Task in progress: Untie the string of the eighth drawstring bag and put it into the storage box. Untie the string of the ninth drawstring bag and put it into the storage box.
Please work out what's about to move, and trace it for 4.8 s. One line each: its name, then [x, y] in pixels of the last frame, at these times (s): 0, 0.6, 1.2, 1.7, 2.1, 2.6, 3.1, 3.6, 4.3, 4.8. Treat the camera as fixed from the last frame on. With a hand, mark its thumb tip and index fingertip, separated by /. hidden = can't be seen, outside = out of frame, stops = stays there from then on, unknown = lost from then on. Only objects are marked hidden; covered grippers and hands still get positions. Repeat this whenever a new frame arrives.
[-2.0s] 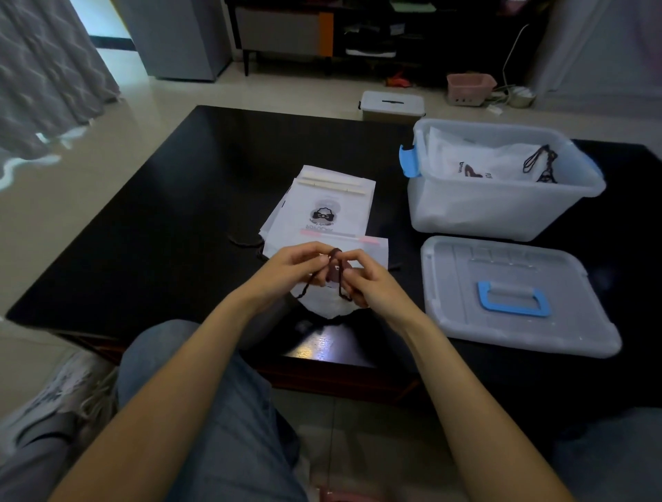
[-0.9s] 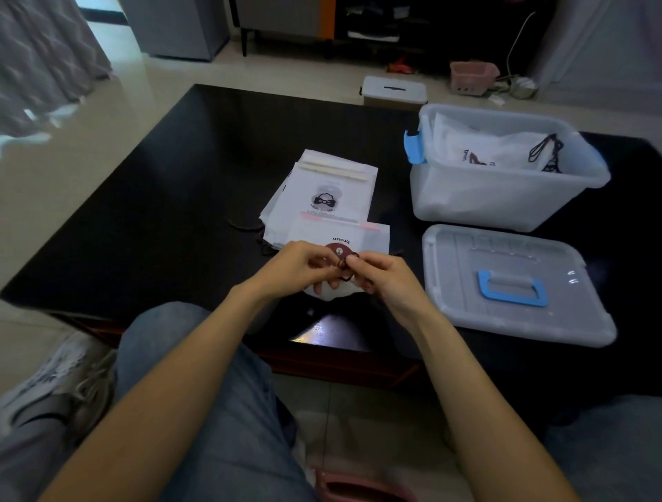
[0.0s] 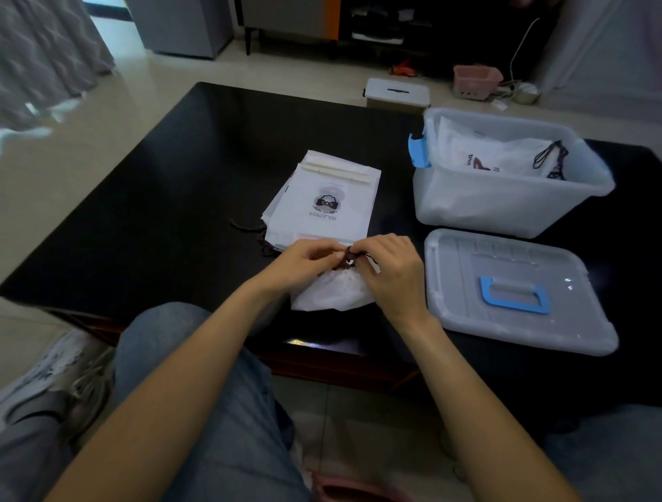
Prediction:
white drawstring bag with brown bear and pink strip: [335, 282] [351, 274] [363, 274] [367, 269] [471, 169] [499, 151] [489, 152] stops
left hand: [342, 255]/[354, 252] [323, 256]/[324, 265] [331, 267]/[335, 270] [330, 238]/[333, 218] [406, 171]/[398, 126] [466, 137]/[461, 111] [455, 125]/[453, 123] [316, 232]/[320, 218] [315, 226]/[316, 225] [303, 220]/[297, 213]
right hand: [364, 248]/[357, 250] [391, 265]/[390, 266] [435, 283]/[430, 286] [398, 287]/[411, 270] [538, 186]/[559, 147] [536, 159]/[544, 133] [533, 124]/[528, 117] [344, 267]/[357, 247] [386, 238]/[389, 242] [390, 230]/[383, 242]

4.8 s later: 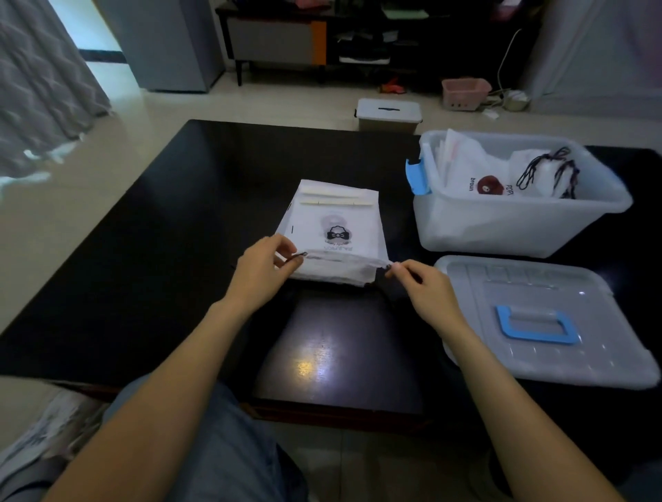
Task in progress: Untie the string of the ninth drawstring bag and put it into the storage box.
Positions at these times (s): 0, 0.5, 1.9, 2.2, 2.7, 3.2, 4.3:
white drawstring bag with masked cartoon print: [337, 234] [337, 231] [350, 256] [346, 256] [355, 256] [356, 255] [360, 278]
left hand: [300, 260]/[294, 253] [257, 223]/[267, 239] [308, 241]/[317, 269] [302, 213]/[330, 225] [342, 224]/[352, 215] [350, 256]/[359, 256] [351, 257]/[347, 240]
right hand: [394, 263]/[388, 277] [411, 253]/[404, 266] [417, 228]/[385, 229] [348, 259]/[347, 243] [364, 234]/[355, 242] [366, 244]/[359, 250] [372, 247]/[372, 240]

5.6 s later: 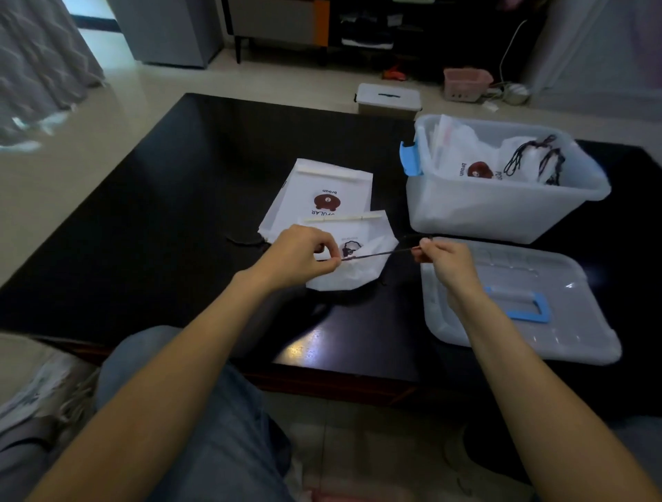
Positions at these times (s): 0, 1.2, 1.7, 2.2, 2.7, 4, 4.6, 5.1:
white drawstring bag with masked cartoon print: [350, 249] [358, 249] [348, 247] [352, 250] [344, 243] [334, 268] [338, 272] [337, 252]
left hand: [339, 257]/[336, 259] [342, 259]/[338, 258] [317, 221]/[322, 220] [330, 246]/[343, 249] [340, 266]/[358, 240] [333, 236]/[341, 247] [341, 247]/[351, 240] [325, 230]/[329, 223]
right hand: [421, 240]/[410, 253] [385, 258]/[387, 277] [371, 225]/[355, 229] [364, 246]/[359, 241] [352, 250]/[341, 253] [357, 236]/[350, 235] [360, 240]/[356, 236] [371, 232]/[371, 228]

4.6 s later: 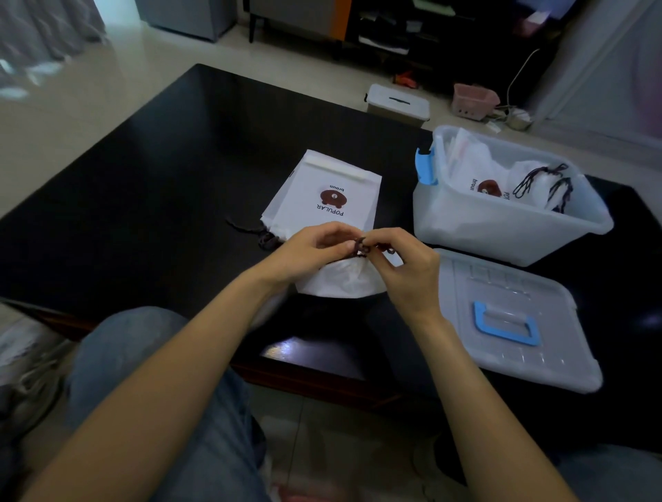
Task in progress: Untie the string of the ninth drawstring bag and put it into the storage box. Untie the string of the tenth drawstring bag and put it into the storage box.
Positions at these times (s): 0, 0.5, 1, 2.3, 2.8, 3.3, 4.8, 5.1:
white drawstring bag with masked cartoon print: [343, 272] [346, 251] [351, 258] [357, 270] [501, 159] [499, 177] [493, 174] [493, 174]
left hand: [350, 247]/[360, 241] [337, 227]/[341, 220] [329, 230]/[334, 224] [324, 231]/[325, 224] [437, 150]/[422, 119] [474, 161]/[464, 156] [281, 242]/[276, 224] [263, 239]/[265, 234]
right hand: [370, 242]/[367, 238] [383, 236]/[384, 232] [405, 246]/[409, 249] [396, 284]/[404, 284] [584, 185]/[608, 164] [539, 184]/[535, 176] [359, 268]/[371, 260] [380, 261]/[376, 261]

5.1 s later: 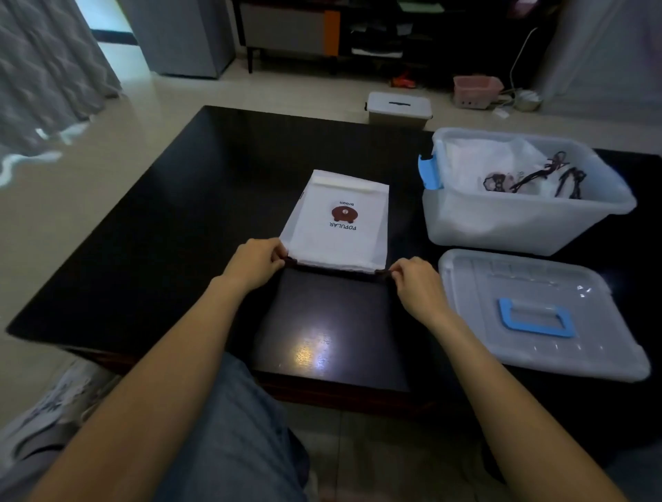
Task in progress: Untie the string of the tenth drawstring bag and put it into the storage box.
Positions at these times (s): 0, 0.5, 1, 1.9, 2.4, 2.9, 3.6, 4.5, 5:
white drawstring bag with brown bear and cream strip: [343, 221] [351, 217] [356, 213] [361, 246] [369, 256] [370, 256] [373, 255] [376, 256] [381, 268]
left hand: [281, 262]/[283, 256] [290, 218]/[298, 228] [275, 202]/[277, 216] [298, 218]/[298, 239] [321, 219]/[332, 241] [373, 185]/[395, 180] [350, 251]/[365, 257] [283, 205]/[300, 218] [312, 231]/[310, 253]
right hand: [396, 269]/[393, 269] [417, 257]/[411, 268] [413, 243]/[416, 255] [413, 238]/[418, 259] [435, 234]/[411, 239] [364, 235]/[351, 238] [394, 249]/[384, 242] [454, 240]/[441, 237] [469, 256]/[455, 264]

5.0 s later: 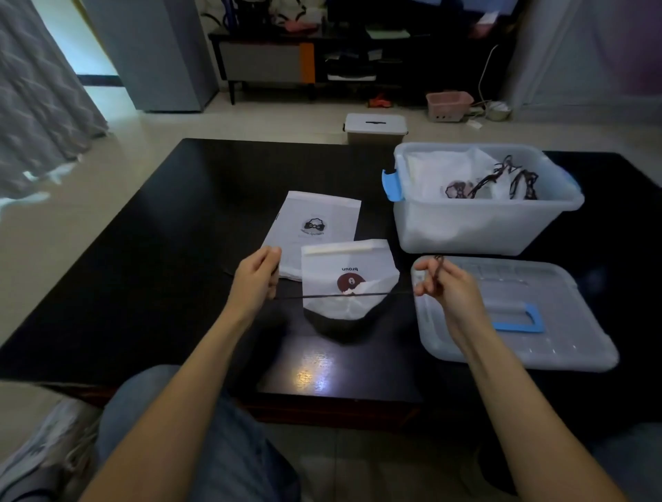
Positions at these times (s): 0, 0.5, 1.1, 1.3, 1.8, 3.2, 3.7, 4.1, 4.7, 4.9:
left hand: [280, 249]/[278, 270] [314, 299]/[307, 276] [344, 314]/[341, 309] [343, 313]/[345, 307] [331, 295]/[331, 292] [340, 312]/[349, 298] [346, 306]/[356, 286] [345, 299]/[342, 295] [343, 299]/[343, 296] [340, 297]/[342, 298]
right hand: [432, 261]/[419, 270] [385, 318]/[387, 320] [384, 309]/[389, 327] [368, 320]/[369, 331] [406, 326]/[406, 333] [356, 294]/[356, 290] [340, 297]/[339, 304] [349, 290]/[348, 308] [345, 304]/[346, 296] [345, 293]/[340, 291]

